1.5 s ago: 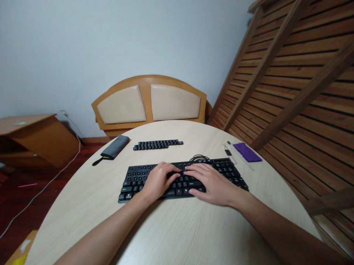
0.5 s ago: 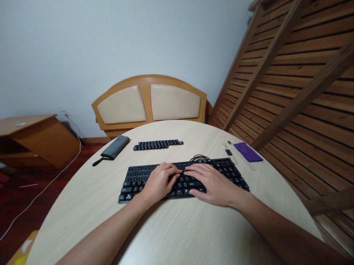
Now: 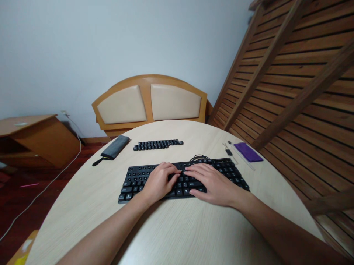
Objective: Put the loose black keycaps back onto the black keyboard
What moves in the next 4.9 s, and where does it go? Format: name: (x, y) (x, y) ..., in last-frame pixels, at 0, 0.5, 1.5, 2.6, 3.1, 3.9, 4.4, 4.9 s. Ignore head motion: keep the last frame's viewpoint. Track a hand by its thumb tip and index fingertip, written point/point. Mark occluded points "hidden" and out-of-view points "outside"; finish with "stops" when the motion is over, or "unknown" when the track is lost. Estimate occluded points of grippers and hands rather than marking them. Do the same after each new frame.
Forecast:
black keycap: (166, 146) (166, 146) (166, 146) (166, 146) (166, 146) (167, 147) (173, 160) (174, 173)
left hand: (178, 175)/(181, 175) (179, 175)/(182, 176) (179, 175)/(182, 175) (177, 175)/(180, 175) (176, 168)/(178, 170) (166, 149)/(168, 147) (172, 161)/(174, 158) (171, 174)/(174, 171)

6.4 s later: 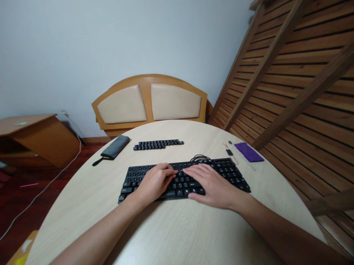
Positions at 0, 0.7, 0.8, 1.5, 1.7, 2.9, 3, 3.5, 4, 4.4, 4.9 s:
left hand: (174, 175)/(178, 175) (175, 175)/(176, 174) (175, 175)/(176, 174) (175, 175)/(176, 175) (175, 174)/(176, 174) (175, 175)/(177, 175) (174, 175)/(176, 175) (174, 174)/(176, 175) (164, 164)/(165, 166) (143, 154)/(142, 154) (133, 155)/(135, 146)
right hand: (191, 195)/(182, 172) (197, 196)/(192, 160) (197, 196)/(192, 161) (196, 195)/(190, 164) stops

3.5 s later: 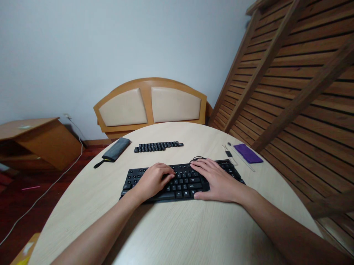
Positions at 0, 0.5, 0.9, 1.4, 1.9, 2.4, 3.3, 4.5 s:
black keycap: (139, 150) (139, 150) (139, 150) (137, 150) (136, 152) (131, 159) (122, 169) (130, 178)
left hand: (174, 176)/(176, 177) (164, 166)/(164, 167) (143, 156)/(143, 156) (133, 157)/(136, 148) (133, 157)/(136, 150) (132, 159)/(132, 158) (127, 166)/(127, 167) (129, 178)/(133, 178)

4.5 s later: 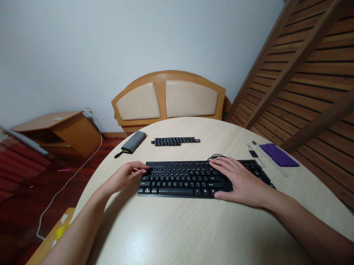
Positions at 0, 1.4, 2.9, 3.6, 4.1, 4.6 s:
black keycap: (157, 144) (157, 144) (157, 144) (155, 146) (149, 158) (152, 169)
left hand: (147, 170)/(150, 170) (148, 172)/(148, 173) (151, 154)/(151, 150) (154, 149)/(155, 145) (149, 157)/(150, 156) (150, 170)/(152, 170)

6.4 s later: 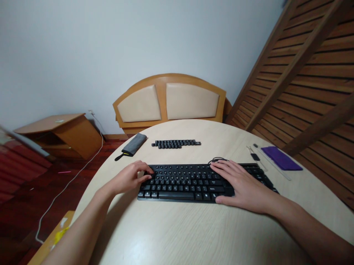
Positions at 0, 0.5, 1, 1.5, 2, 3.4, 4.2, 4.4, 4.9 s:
black keycap: (160, 147) (160, 147) (160, 147) (160, 147) (160, 147) (160, 147) (154, 150) (151, 154) (157, 172)
left hand: (152, 175)/(153, 176) (152, 176)/(156, 178) (151, 175)/(154, 176) (151, 176)/(154, 178) (151, 175)/(155, 177) (156, 155)/(156, 150) (154, 153)/(155, 152) (150, 154)/(151, 152) (154, 173)/(157, 172)

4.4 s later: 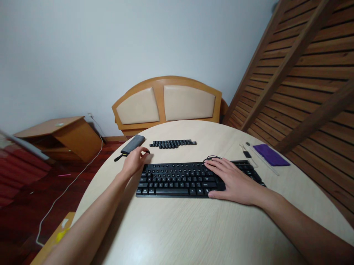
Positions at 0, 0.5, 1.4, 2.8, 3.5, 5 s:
black keycap: (149, 154) (153, 171) (154, 173) stops
left hand: (148, 154)/(149, 152) (152, 172)/(155, 171) (152, 174)/(157, 173) (153, 175)/(157, 174) stops

